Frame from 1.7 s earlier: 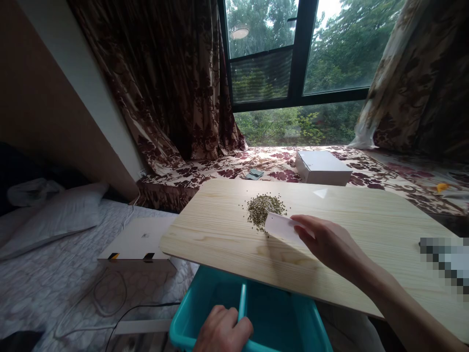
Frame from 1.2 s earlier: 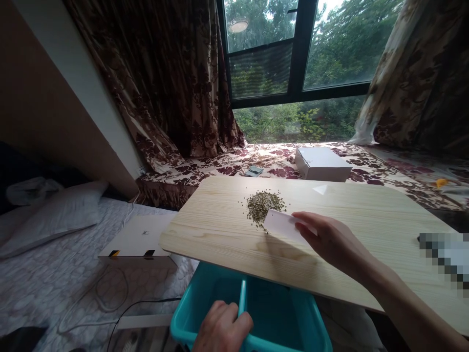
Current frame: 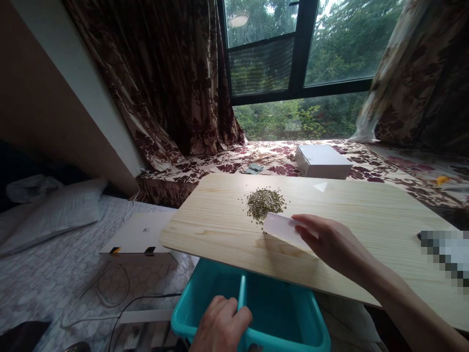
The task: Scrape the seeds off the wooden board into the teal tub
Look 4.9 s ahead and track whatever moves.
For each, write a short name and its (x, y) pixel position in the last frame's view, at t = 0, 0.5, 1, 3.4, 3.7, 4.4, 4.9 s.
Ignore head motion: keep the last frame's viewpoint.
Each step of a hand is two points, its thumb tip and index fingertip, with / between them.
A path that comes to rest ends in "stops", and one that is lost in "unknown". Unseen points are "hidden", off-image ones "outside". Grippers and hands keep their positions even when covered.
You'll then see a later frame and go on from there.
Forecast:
white plastic scraper: (285, 230) (283, 231) (285, 237) (285, 221) (284, 228) (277, 236) (281, 234)
right hand: (301, 225)/(290, 221) (299, 226)/(289, 222) (302, 230)/(291, 227) (302, 221)/(290, 216) (298, 224)/(287, 219) (290, 229)/(279, 226) (294, 226)/(285, 224)

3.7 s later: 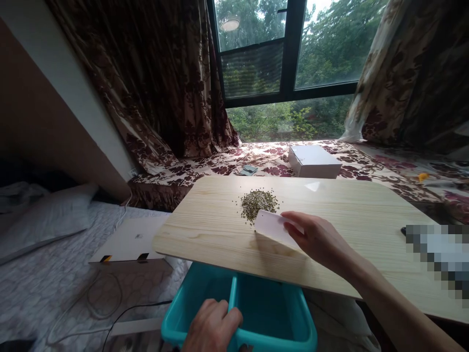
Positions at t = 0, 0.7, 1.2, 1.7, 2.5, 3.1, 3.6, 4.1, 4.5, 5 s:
white plastic scraper: (276, 228) (270, 236) (273, 234) (271, 214) (275, 224) (276, 224) (275, 225) (274, 228) (268, 227) (269, 230)
teal two-compartment tub: (239, 309) (239, 309) (238, 308) (242, 308) (241, 309) (241, 308) (241, 309) (239, 309) (227, 304) (230, 304)
left hand: (233, 333)/(234, 330) (231, 333)/(232, 329) (235, 338)/(232, 329) (238, 333)/(235, 329) (238, 337)/(235, 330) (238, 339)/(235, 329) (237, 339)/(236, 330) (234, 340)/(234, 330) (221, 332)/(224, 327) (223, 335)/(227, 330)
right hand: (289, 223)/(279, 219) (282, 228)/(272, 227) (286, 226)/(278, 224) (281, 209)/(274, 206) (289, 219)/(279, 215) (288, 219)/(279, 215) (287, 219)/(278, 216) (285, 221)/(276, 218) (281, 221)/(271, 218) (281, 225)/(272, 222)

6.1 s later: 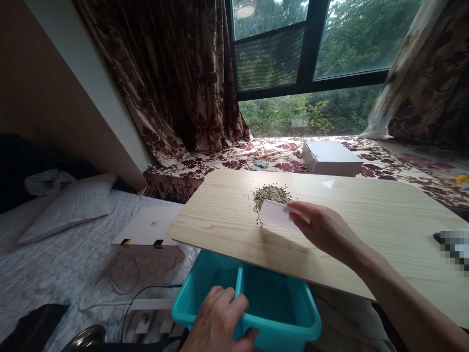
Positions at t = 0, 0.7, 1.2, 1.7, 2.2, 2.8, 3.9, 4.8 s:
white plastic scraper: (279, 215) (281, 222) (271, 219) (255, 232) (287, 222) (284, 224) (281, 255) (294, 215)
teal two-compartment tub: (245, 296) (245, 296) (242, 296) (226, 290) (241, 297) (249, 299) (236, 293) (249, 299)
left hand: (238, 324)/(242, 317) (237, 324)/(241, 318) (234, 321)/(238, 316) (223, 313)/(224, 312) (234, 326)/(235, 318) (240, 326)/(242, 319) (229, 320)/(230, 316) unknown
right hand: (293, 213)/(284, 208) (293, 217)/(284, 214) (283, 216)/(274, 212) (267, 227)/(256, 224) (299, 219)/(290, 216) (297, 218)/(287, 215) (290, 242)/(279, 242) (308, 211)/(296, 207)

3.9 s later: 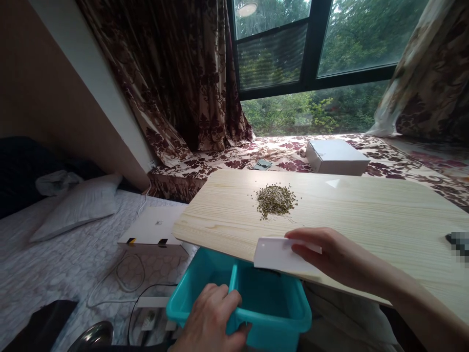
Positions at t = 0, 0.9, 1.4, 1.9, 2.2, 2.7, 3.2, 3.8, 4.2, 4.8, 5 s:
white plastic scraper: (286, 255) (298, 214) (291, 222) (292, 225) (292, 250) (286, 239) (305, 218) (306, 224) (308, 231) (305, 250) (310, 234)
teal two-compartment tub: (240, 292) (253, 298) (261, 302) (257, 299) (244, 293) (239, 292) (263, 304) stops
right hand: (295, 242)/(283, 242) (313, 211)/(301, 206) (309, 220)/(295, 215) (308, 221)/(295, 217) (305, 235)/(293, 234) (298, 230)/(286, 228) (324, 214)/(311, 209) (323, 221)/(310, 216) (327, 226)/(313, 221) (319, 239)/(306, 235) (327, 230)/(313, 225)

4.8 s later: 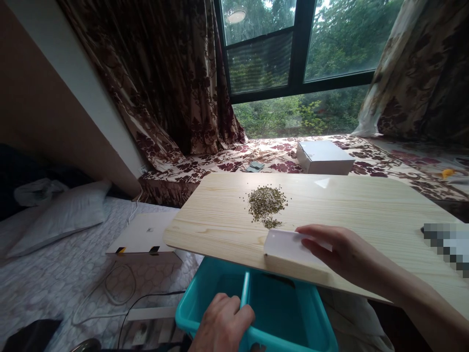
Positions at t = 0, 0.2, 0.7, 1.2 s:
white plastic scraper: (294, 249) (298, 234) (294, 229) (293, 259)
right hand: (306, 238)/(294, 235) (313, 229)/(301, 225) (310, 223)/(298, 219) (307, 245)/(293, 242)

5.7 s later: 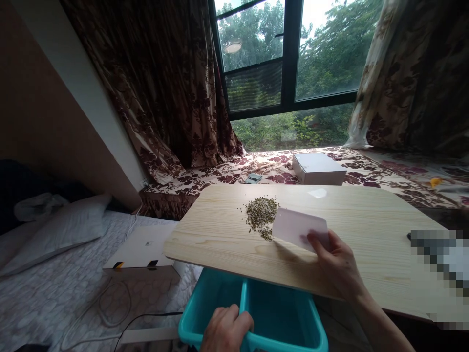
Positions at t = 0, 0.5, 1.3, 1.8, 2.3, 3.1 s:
white plastic scraper: (300, 230) (300, 232) (293, 237) (299, 231) (295, 230) (292, 230)

